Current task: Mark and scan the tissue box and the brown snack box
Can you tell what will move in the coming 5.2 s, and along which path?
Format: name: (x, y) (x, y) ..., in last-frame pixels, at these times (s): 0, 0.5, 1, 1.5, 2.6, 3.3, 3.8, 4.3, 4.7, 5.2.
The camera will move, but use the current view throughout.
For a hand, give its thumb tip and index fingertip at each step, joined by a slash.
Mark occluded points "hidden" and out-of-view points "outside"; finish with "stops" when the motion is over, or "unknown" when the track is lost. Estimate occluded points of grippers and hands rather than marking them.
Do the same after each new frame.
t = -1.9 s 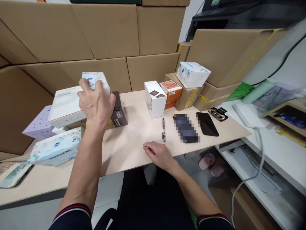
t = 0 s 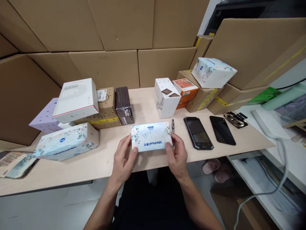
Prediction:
black and clear pen: (173, 126) (173, 126) (173, 126) (173, 126) (195, 134) (182, 130) (187, 132) (180, 128) (179, 128) (176, 136)
left hand: (136, 148)/(133, 134) (132, 151)/(129, 134) (130, 154)/(127, 139) (137, 154)/(139, 140) (166, 154)/(167, 138) (166, 151)/(165, 139) (166, 150)/(165, 138) (166, 150)/(165, 138) (165, 150)/(164, 138) (164, 151)/(163, 141)
right hand: (167, 144)/(170, 134) (172, 144)/(172, 132) (170, 144)/(171, 136) (179, 138)/(174, 132) (188, 132)/(197, 132) (173, 123)/(171, 125) (169, 126)/(168, 129) (166, 125)/(165, 129) (166, 125)/(166, 129) (179, 136)/(173, 125)

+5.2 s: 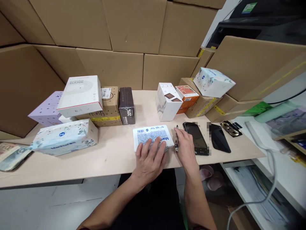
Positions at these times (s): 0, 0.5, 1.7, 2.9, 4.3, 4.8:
white and blue floral tissue pack: (153, 137) (153, 138) (149, 138) (145, 140) (145, 140) (148, 140)
black and clear pen: (176, 139) (170, 130) stops
rugged black handheld scanner: (196, 138) (196, 137) (161, 133) (156, 139) (156, 140) (159, 139)
left hand: (163, 153)/(164, 143) (160, 155)/(164, 147) (153, 153)/(149, 141) (147, 152)/(144, 135) stops
right hand: (178, 139)/(174, 128) (181, 135)/(188, 125) (157, 147)/(174, 129) (154, 151)/(170, 135) (154, 151)/(169, 135) (156, 150)/(172, 134)

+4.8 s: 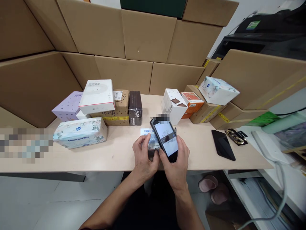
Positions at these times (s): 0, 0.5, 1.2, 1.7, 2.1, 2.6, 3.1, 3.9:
white and blue floral tissue pack: (154, 139) (159, 139) (158, 139) (175, 113) (190, 91) stops
dark brown snack box: (135, 107) (135, 107) (135, 107) (135, 107) (135, 107) (138, 106) (151, 124) (153, 136)
rugged black handheld scanner: (165, 139) (197, 141) stops
left hand: (155, 150)/(149, 134) (155, 150)/(152, 136) (145, 151)/(146, 136) (145, 149)/(139, 136) (145, 149)/(140, 136) (144, 148)/(139, 136) (139, 146)/(132, 136) (142, 142)/(134, 130)
right hand: (162, 149)/(177, 135) (192, 145)/(207, 139) (165, 151)/(166, 125) unknown

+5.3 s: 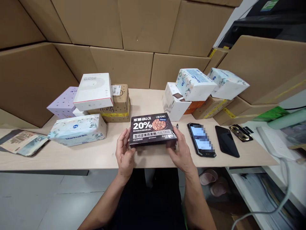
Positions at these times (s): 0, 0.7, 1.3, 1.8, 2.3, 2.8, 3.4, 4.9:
dark brown snack box: (152, 130) (155, 135) (156, 134) (156, 134) (156, 134) (155, 134) (155, 134) (156, 132)
black and clear pen: (172, 136) (172, 136) (172, 136) (176, 136) (203, 133) (175, 129) stops
left hand: (134, 147)/(126, 130) (134, 146)/(130, 131) (139, 140)/(135, 129) (142, 142)/(143, 131) (155, 148)/(154, 137) stops
right hand: (170, 146)/(174, 127) (169, 137)/(174, 122) (180, 131)/(174, 126) (180, 139)/(173, 137) (192, 126)/(191, 127) (164, 125)/(164, 127) (163, 126)/(163, 130) (178, 136)/(172, 125)

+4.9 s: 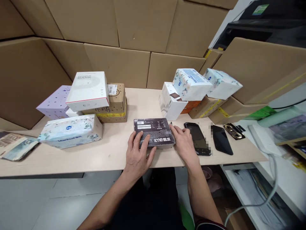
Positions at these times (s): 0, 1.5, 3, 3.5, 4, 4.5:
dark brown snack box: (153, 132) (148, 134) (146, 133) (146, 134) (150, 133) (153, 133)
rugged black handheld scanner: (198, 138) (162, 133) (158, 134) (158, 135) (167, 134) (193, 142)
left hand: (153, 148)/(151, 136) (152, 149)/(150, 134) (150, 147)/(147, 130) (150, 147)/(146, 130) (149, 147)/(146, 130) (150, 148)/(151, 135)
right hand: (175, 135)/(170, 125) (159, 145)/(173, 130) (155, 146)/(168, 132) (155, 146)/(169, 131) (163, 145)/(180, 131) (188, 148)/(202, 140)

